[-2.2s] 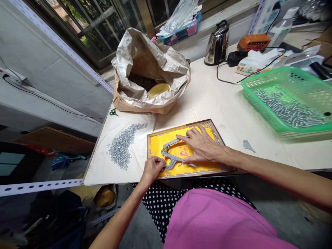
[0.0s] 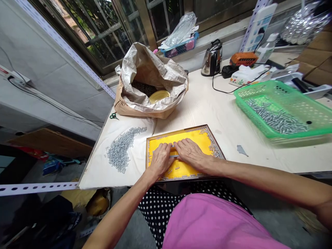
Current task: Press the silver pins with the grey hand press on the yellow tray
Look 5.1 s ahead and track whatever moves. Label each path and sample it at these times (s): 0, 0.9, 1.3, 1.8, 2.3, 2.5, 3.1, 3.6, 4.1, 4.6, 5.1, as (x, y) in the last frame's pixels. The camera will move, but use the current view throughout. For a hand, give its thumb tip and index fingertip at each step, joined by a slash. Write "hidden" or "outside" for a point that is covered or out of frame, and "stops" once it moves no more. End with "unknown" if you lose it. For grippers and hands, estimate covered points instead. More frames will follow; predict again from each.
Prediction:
grey metal hand press: (174, 155) (172, 140) (183, 143) (179, 150) (177, 154) (178, 154) (178, 153) (177, 152) (176, 153) (176, 157) (175, 157)
left hand: (172, 156)/(173, 147) (180, 154)/(179, 153) (161, 150)/(163, 151) (136, 147)/(137, 149) (132, 145)/(133, 147) (131, 146)/(133, 148) (167, 156)/(168, 157) (167, 157)/(167, 160) (166, 158)/(166, 162) (166, 160)/(166, 164) (165, 161)/(165, 164)
right hand: (179, 153)/(176, 147) (185, 133)/(189, 135) (199, 130)/(203, 133) (195, 136)/(199, 138) (190, 138)/(194, 140) (191, 138)/(195, 140) (189, 137)/(192, 139) (188, 137)/(191, 138) (184, 143)/(186, 135) (185, 164)/(181, 142) (188, 161)/(180, 144)

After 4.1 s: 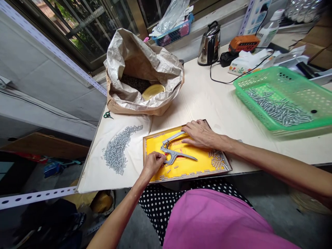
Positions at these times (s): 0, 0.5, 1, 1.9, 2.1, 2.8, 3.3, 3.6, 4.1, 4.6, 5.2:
grey metal hand press: (174, 151) (175, 156) (174, 156) (173, 149) (174, 150) (178, 144) (185, 150) (186, 150) (184, 151) (183, 152) (180, 148)
left hand: (165, 157)/(165, 161) (164, 159)/(165, 163) (163, 160)/(163, 164) (172, 149)/(170, 147) (174, 149)/(170, 147) (162, 148)/(163, 143) (127, 143)/(128, 144) (128, 143)/(129, 145) (129, 143)/(131, 146) (166, 150)/(167, 151) (169, 155)/(171, 158)
right hand: (182, 141)/(184, 133) (184, 163)/(178, 140) (187, 159)/(178, 143) (181, 144)/(178, 145) (180, 145)/(179, 146) (194, 129)/(197, 132) (203, 133)/(204, 136) (201, 134)/(203, 136) (200, 135)/(202, 135) (200, 135)/(202, 135) (189, 128)/(192, 128)

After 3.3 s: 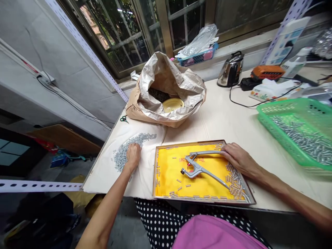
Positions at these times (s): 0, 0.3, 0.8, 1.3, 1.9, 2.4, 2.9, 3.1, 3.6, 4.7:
grey metal hand press: (200, 167) (201, 168) (198, 169) (198, 169) (194, 165) (193, 169) (192, 170) (193, 171) (192, 171) (189, 166)
small silver pin: hidden hidden hidden (183, 164) (184, 168) (183, 171) (183, 173) (183, 173) (182, 172) hidden
left hand: (139, 148)/(140, 149) (140, 148)/(141, 150) (141, 149)/(143, 152) (181, 164)/(180, 165) (182, 169)/(183, 173) (181, 173)/(180, 177) (181, 174)/(181, 179) (180, 174)/(180, 179) (181, 173)/(179, 172) (196, 170)/(190, 157)
right hand: (222, 153)/(222, 156) (220, 154)/(221, 156) (218, 154)/(220, 156) (219, 155)/(221, 156) (207, 145)/(209, 146) (202, 176)/(199, 150) (205, 179)/(201, 154) (205, 182)/(201, 155) (205, 179)/(201, 157) (193, 171)/(195, 155)

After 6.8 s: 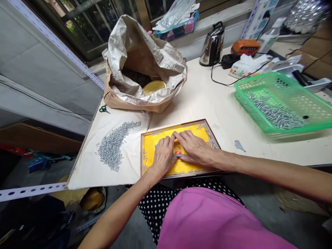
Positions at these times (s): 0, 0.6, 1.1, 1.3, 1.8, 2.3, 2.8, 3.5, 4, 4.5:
small silver pin: hidden hidden hidden hidden (163, 160) (164, 162) (156, 156) (165, 157) (168, 158) (171, 162)
left hand: (171, 154)/(175, 136) (174, 150)/(174, 147) (154, 140)/(155, 141) (150, 147)/(150, 152) (163, 160)/(161, 165) (164, 163)/(160, 166) (157, 156)/(154, 161) (164, 160)/(166, 161) (171, 159)/(170, 162) (175, 161)/(172, 168)
right hand: (180, 154)/(173, 135) (181, 143)/(180, 145) (180, 152)/(177, 133) (181, 153)/(177, 132) (180, 149)/(180, 139) (184, 141)/(183, 142) (184, 140)/(183, 141) (167, 156)/(168, 160) (171, 154)/(166, 155) (172, 159)/(169, 161)

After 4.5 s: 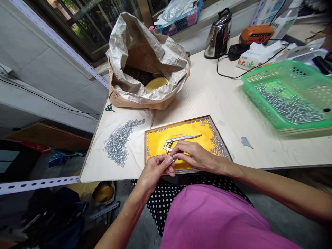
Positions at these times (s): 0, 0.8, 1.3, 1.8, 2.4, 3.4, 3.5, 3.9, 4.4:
left hand: (176, 158)/(174, 164) (171, 154)/(171, 157) (171, 155)/(169, 159) (169, 154)/(169, 158) (175, 156)/(172, 160) (165, 155)/(163, 160) (165, 156)/(163, 160) (169, 159)/(163, 162) (172, 159)/(161, 163)
right hand: (174, 155)/(171, 158) (175, 150)/(170, 149) (170, 153)/(167, 154) (178, 152)/(170, 150) (173, 156)/(174, 157) (190, 159)/(190, 153) (190, 151)/(190, 146) (188, 160)/(187, 154) (186, 159)/(184, 148)

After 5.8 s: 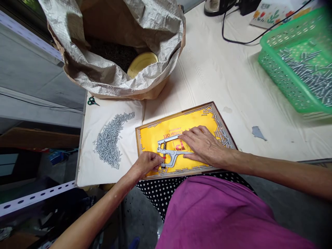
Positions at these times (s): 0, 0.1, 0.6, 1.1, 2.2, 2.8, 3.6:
grey metal hand press: (173, 151) (173, 151) (174, 150) (177, 140) (169, 142) (176, 134) (173, 142)
left hand: (168, 160)/(160, 167) (168, 160)/(160, 167) (174, 160)/(171, 142) (179, 140)/(177, 131) (145, 141)/(146, 135) (158, 149)/(159, 147) (120, 137)/(122, 140)
right hand: (183, 153)/(181, 141) (183, 153)/(181, 142) (182, 152)/(177, 141) (180, 137)/(180, 132) (177, 134)/(179, 128) (187, 136)/(190, 137) (182, 143)/(186, 144)

